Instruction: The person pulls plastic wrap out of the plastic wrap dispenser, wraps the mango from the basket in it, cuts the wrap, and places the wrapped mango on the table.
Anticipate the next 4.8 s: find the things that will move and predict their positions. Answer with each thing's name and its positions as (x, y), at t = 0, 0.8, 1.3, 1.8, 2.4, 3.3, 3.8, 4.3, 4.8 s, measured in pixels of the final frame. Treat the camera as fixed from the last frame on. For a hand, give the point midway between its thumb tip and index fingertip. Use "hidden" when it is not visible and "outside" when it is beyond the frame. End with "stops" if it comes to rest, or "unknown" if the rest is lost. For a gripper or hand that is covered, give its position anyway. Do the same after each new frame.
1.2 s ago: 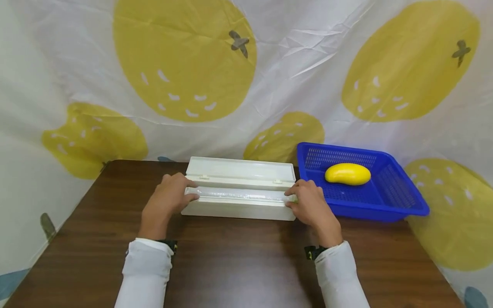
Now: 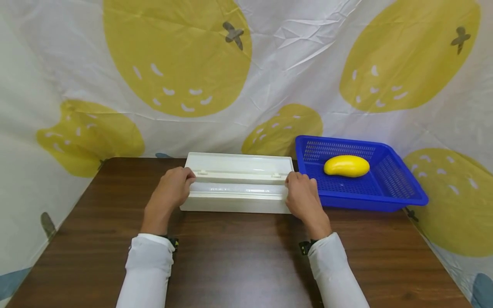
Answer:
clear plastic wrap sheet: (240, 187) (238, 180) (238, 179) (238, 177) (240, 178) (240, 174) (242, 174) (239, 168) (238, 166)
left hand: (195, 178) (191, 170) (189, 167) (189, 164) (187, 161) (184, 157) (182, 155) (178, 150) (174, 147)
right hand: (282, 184) (282, 173) (283, 175) (286, 172) (288, 172) (293, 161) (296, 158) (299, 153) (304, 151)

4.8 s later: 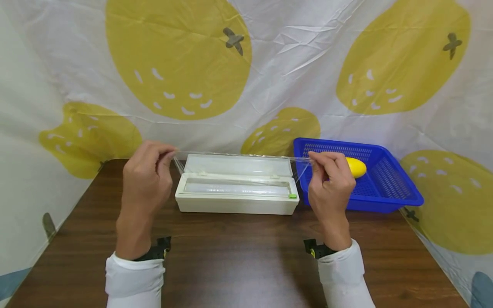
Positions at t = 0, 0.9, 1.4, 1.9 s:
clear plastic wrap sheet: (241, 169) (244, 172) (244, 173) (243, 180)
left hand: (176, 151) (169, 153) (166, 156) (166, 169)
right hand: (303, 154) (317, 155) (324, 154) (322, 171)

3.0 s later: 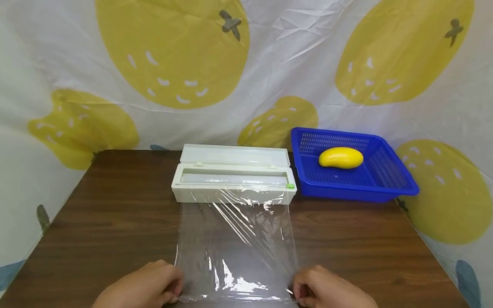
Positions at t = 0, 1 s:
left hand: (177, 287) (192, 263)
right hand: (292, 291) (323, 212)

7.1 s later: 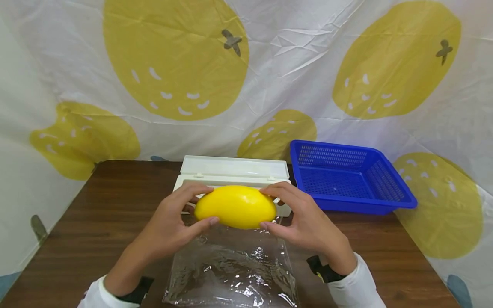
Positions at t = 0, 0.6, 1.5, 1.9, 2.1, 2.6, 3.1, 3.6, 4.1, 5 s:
yellow mango: (236, 207) (233, 215) (232, 229) stops
clear plastic wrap sheet: (232, 262) (232, 262) (232, 262) (232, 262) (232, 262) (232, 262) (232, 262) (232, 262) (231, 260) (221, 252)
left hand: (215, 203) (215, 210) (218, 222) (219, 225) (219, 223) (229, 225) stops
right hand: (255, 206) (249, 212) (245, 223) (245, 224) (244, 224) (243, 223) (265, 248) (280, 285) (280, 278) (240, 209)

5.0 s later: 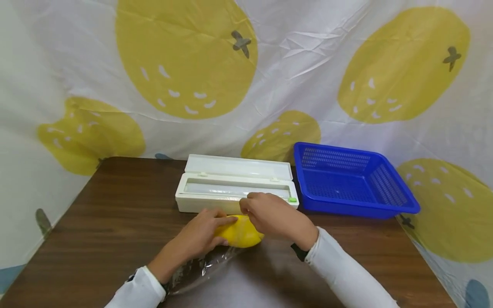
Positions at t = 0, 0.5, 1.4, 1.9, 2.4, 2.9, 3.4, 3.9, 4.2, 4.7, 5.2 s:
clear plastic wrap sheet: (225, 252) (226, 249) (225, 250) (222, 250) (217, 248) (216, 247) (216, 247) (230, 240) (233, 238) stops
left hand: (230, 225) (230, 225) (230, 224) (224, 221) (178, 276) (179, 283) (181, 280) (210, 239) (229, 221) (233, 209) (237, 210)
right hand: (243, 209) (237, 206) (237, 216) (237, 218) (237, 219) stops

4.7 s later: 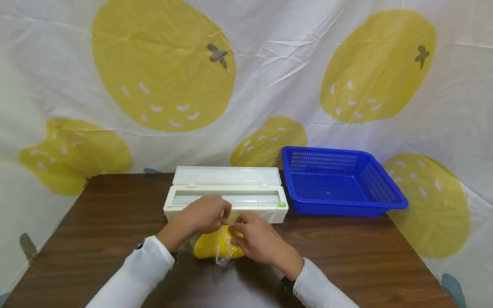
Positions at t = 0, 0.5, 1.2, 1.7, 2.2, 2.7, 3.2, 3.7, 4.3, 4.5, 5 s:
yellow mango: (220, 243) (222, 245) (224, 243) (222, 246) (222, 246) (227, 242) (231, 241) (231, 239) (226, 233) stops
clear plastic wrap sheet: (222, 242) (224, 243) (224, 245) (225, 240) (225, 240) (227, 236) (230, 235) (230, 233) (226, 229) stops
left hand: (222, 217) (227, 218) (225, 242) (226, 233) (225, 228) (228, 235) (226, 235) (225, 231) (225, 226) (222, 222) (227, 227)
right hand: (227, 231) (227, 230) (228, 230) (227, 231) (227, 230) (228, 228) (230, 222) (232, 221) (226, 232) (228, 230) (231, 227)

